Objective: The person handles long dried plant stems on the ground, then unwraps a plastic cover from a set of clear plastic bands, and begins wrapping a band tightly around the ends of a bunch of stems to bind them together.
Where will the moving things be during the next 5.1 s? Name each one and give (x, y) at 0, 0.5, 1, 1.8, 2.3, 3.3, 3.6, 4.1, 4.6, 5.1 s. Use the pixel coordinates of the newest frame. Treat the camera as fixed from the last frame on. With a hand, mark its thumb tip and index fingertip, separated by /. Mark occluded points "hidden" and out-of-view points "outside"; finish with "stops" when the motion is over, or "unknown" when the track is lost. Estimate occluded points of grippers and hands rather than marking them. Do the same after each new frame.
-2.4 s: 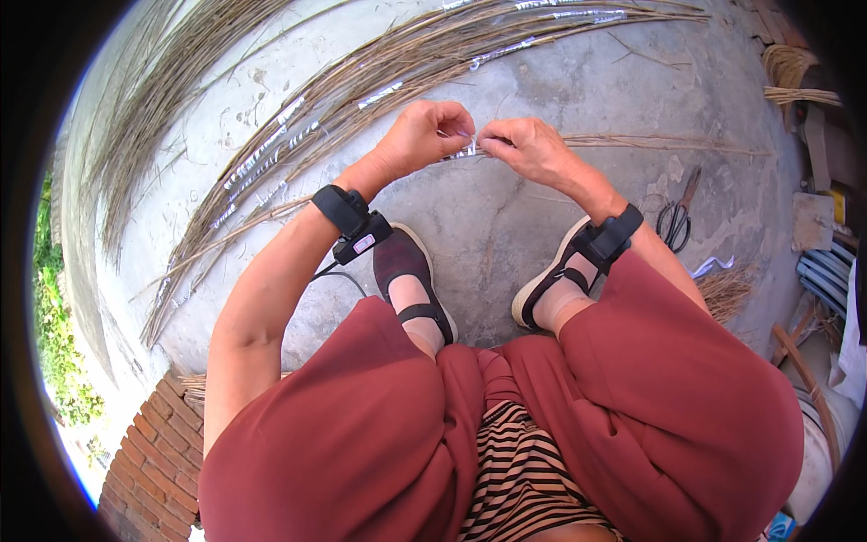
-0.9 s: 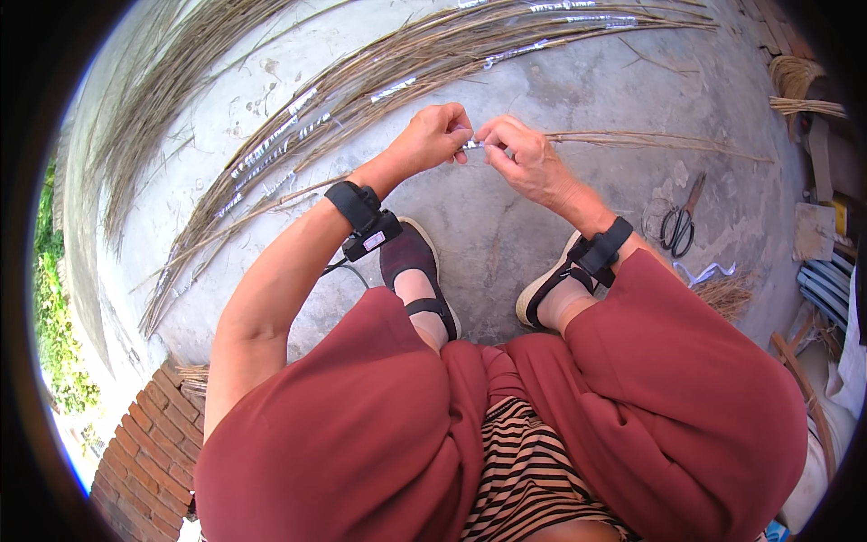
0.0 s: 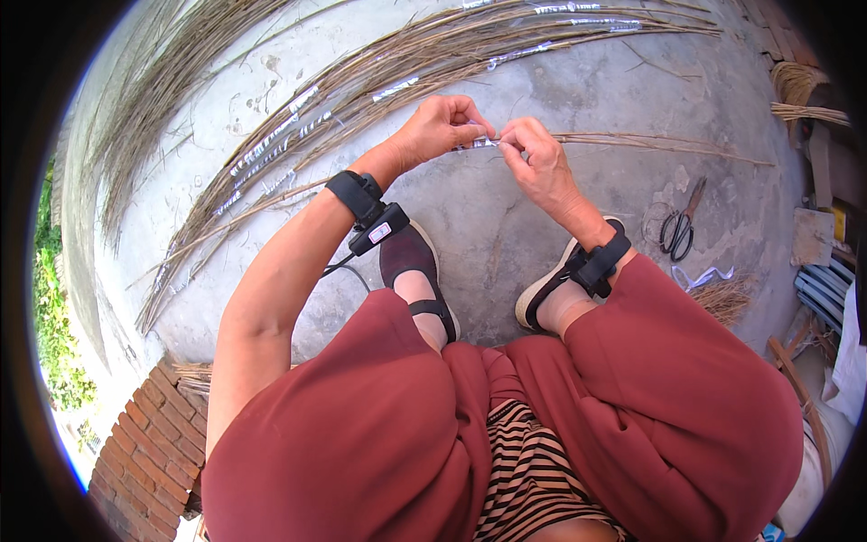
thin bunch of long dried stems: (493, 141) (495, 147) (494, 149) (493, 158) (486, 158) (493, 148) (494, 146) (482, 142) (495, 145) (486, 137)
white plastic binding strip: (480, 144) (474, 149) (462, 154) (463, 164) (462, 161) (484, 149) (484, 147) (474, 143) (481, 151) (446, 146)
left hand: (486, 128)/(485, 130) (494, 137)/(494, 128) (491, 146)/(491, 142) (490, 150)/(489, 152) (481, 145)/(477, 143) (484, 138)/(488, 135) (482, 136)/(484, 134) (463, 131)/(461, 131) (482, 155)/(481, 144) (442, 148)/(446, 136)
right hand: (506, 144)/(506, 142) (512, 142)/(514, 138) (508, 139)/(509, 134) (502, 151)/(505, 146) (496, 154)/(498, 145) (504, 140)/(498, 137) (499, 141)/(492, 133) (503, 155)/(508, 152) (518, 172)/(525, 176) (594, 129)/(584, 120)

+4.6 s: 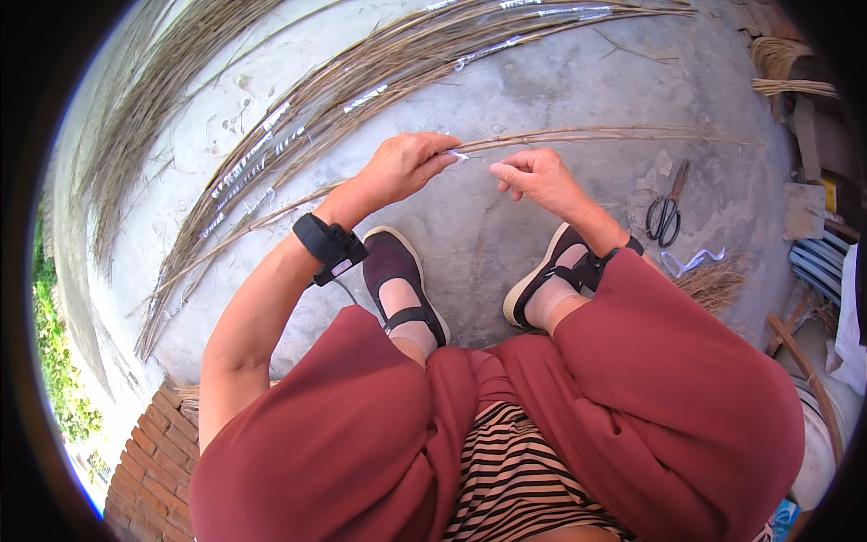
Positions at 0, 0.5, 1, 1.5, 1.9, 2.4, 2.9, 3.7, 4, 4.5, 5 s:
thin bunch of long dried stems: (469, 146) (458, 140) (437, 147) (392, 164) (394, 155) (395, 151) (382, 153) (373, 167) (368, 173) (322, 199) (464, 137)
white plastic binding strip: (455, 154) (419, 153) (390, 164) (323, 188) (328, 181) (326, 181) (307, 188) (312, 201) (308, 208) (270, 239) (283, 234)
left hand: (456, 159)/(455, 147) (415, 155)/(419, 142) (382, 170)/(385, 154) (479, 151)/(469, 143) (481, 145)/(476, 143) (481, 142)/(477, 139) (471, 141)/(466, 139) (459, 149)/(458, 144) (464, 150)/(454, 149) (471, 152)/(451, 149) (450, 152)/(450, 141)
right hand: (494, 171)/(503, 175) (569, 122)/(558, 113) (550, 120)/(542, 124) (523, 122)/(513, 124) (538, 113)/(526, 113) (540, 107)/(526, 107) (540, 98)/(527, 99) (521, 104)/(510, 104) (509, 111)/(499, 114) (488, 116)/(480, 119) (494, 122)/(483, 119)

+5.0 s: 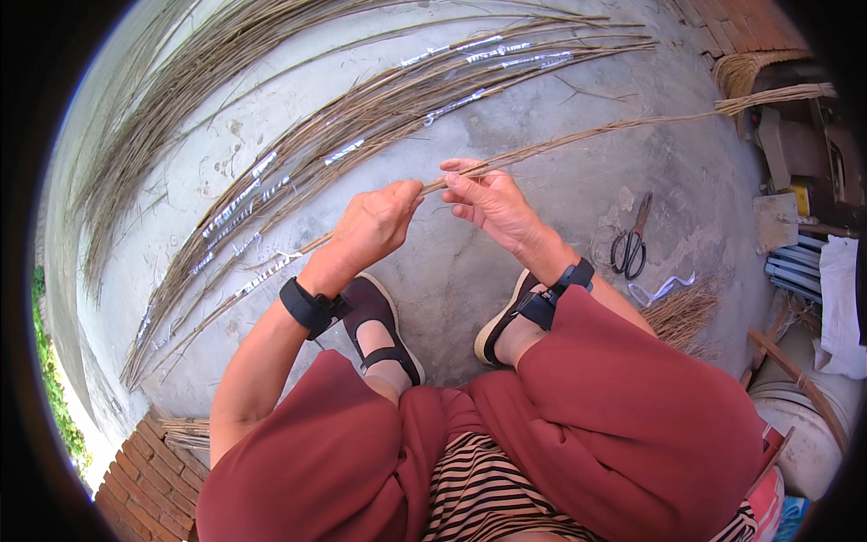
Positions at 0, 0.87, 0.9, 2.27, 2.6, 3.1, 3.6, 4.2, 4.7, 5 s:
thin bunch of long dried stems: (431, 188) (434, 197) (425, 196) (537, 169) (529, 173) (537, 173) (400, 222) (441, 201) (393, 203) (435, 178)
white plastic binding strip: (268, 274) hidden hidden hidden hidden hidden (285, 277) (287, 281) (242, 265) (220, 257)
left hand: (418, 203)/(418, 192) (365, 249)/(377, 207) (349, 252)/(363, 208) (518, 179)/(506, 183) (510, 183)/(497, 186) (509, 186)/(499, 192) (525, 185)/(517, 185) (526, 182)/(513, 177) (504, 190)/(498, 178) (484, 98)/(477, 90)
right hand: (457, 174)/(449, 171) (484, 165)/(478, 167) (484, 164)/(478, 165) (530, 174)/(522, 172) (572, 162)/(562, 152) (582, 162)/(575, 153) (600, 161)/(596, 158) (571, 157)/(568, 155) (554, 162)/(550, 161) (553, 153)/(551, 153)

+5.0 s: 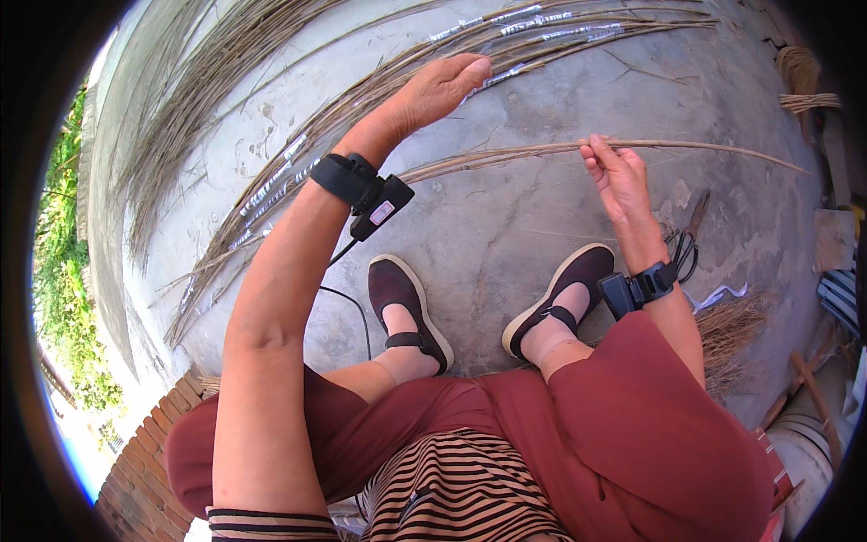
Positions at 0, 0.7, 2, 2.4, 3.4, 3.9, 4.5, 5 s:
thin bunch of long dried stems: (467, 160) (486, 158) (555, 153) (557, 158) (552, 168) (544, 173) (548, 167) (548, 158)
white plastic binding strip: (247, 243) hidden (279, 232) (288, 227) (279, 236) (282, 239) (274, 233) (273, 231)
left hand: (510, 76)/(508, 66) (479, 139)/(459, 145) (537, 163)/(531, 160) (536, 165)/(532, 162) (541, 174)/(537, 171) (532, 181)/(529, 179) (535, 177)/(531, 175) (536, 163)/(532, 162)
right hand: (598, 137)/(596, 137) (596, 141)/(594, 141) (595, 150)/(590, 149) (622, 153)/(617, 154) (608, 155)/(622, 156) (593, 157)/(599, 150) (603, 152)/(611, 155) (626, 157)/(617, 165)

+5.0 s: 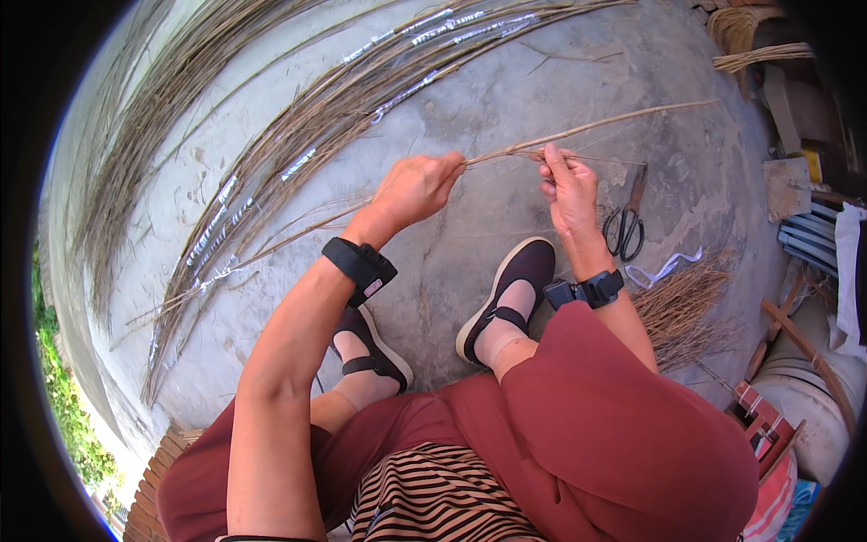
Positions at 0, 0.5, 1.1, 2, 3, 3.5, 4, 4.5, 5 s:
thin bunch of long dried stems: (471, 161) (479, 152) (471, 141) (483, 152) (476, 163) (474, 162) (481, 182) stops
white plastic binding strip: (217, 278) (218, 288) (221, 296) (229, 302) hidden hidden (266, 284) stops
long translucent white plastic band: (665, 268) (665, 268) (665, 268) (665, 268) (665, 268) (679, 264) (618, 200) (582, 198) (612, 198)
left hand: (459, 169)/(456, 168) (470, 164)/(463, 164) (459, 151)/(454, 149) (473, 164)/(468, 161) (457, 172)/(454, 170) (452, 170)/(448, 169) (571, 189)/(579, 205) (552, 195)/(550, 192) (555, 221)/(558, 233)
right hand: (551, 146)/(543, 156) (530, 154)/(532, 146) (574, 145)/(567, 129) (557, 129)/(545, 136) (661, 226)/(657, 224) (620, 255)/(624, 251) (585, 202)/(573, 197) (559, 213)/(552, 208) (619, 174)/(613, 172)

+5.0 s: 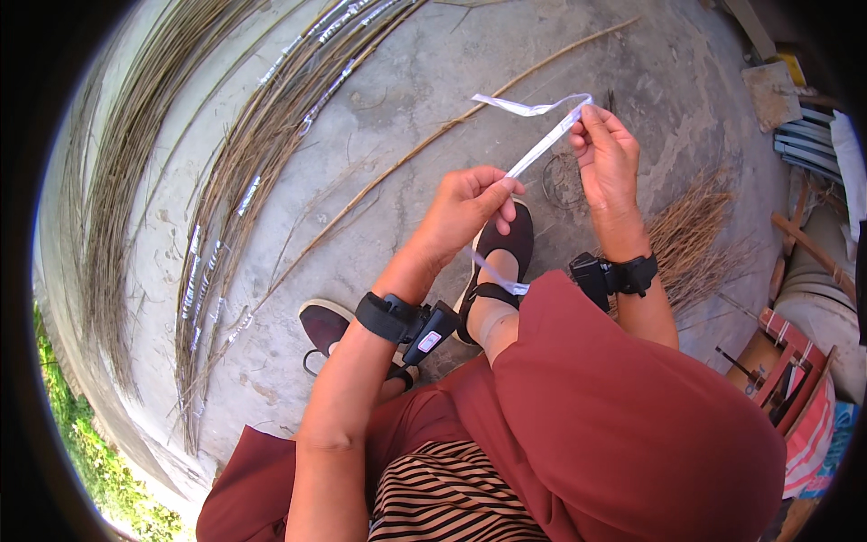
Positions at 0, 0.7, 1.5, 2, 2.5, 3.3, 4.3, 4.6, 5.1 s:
long translucent white plastic band: (542, 146) (500, 161) (497, 165) (494, 174) (505, 177) (496, 178) (501, 179) (500, 173) (481, 157)
left hand: (515, 181)/(523, 192) (493, 175)/(502, 182) (496, 177)/(491, 177) (489, 177)/(490, 180) (502, 185)/(500, 186) (494, 180)/(493, 184) (496, 187)/(494, 189) (493, 189)/(490, 194) (446, 149)/(447, 149)
right hand: (577, 110)/(571, 109) (506, 163)/(499, 168) (505, 172)/(506, 175) (508, 168)/(500, 168) (509, 162)/(509, 168) (505, 166)/(501, 170) (510, 154)/(508, 153) (517, 145)/(512, 147) (525, 150)/(520, 146)

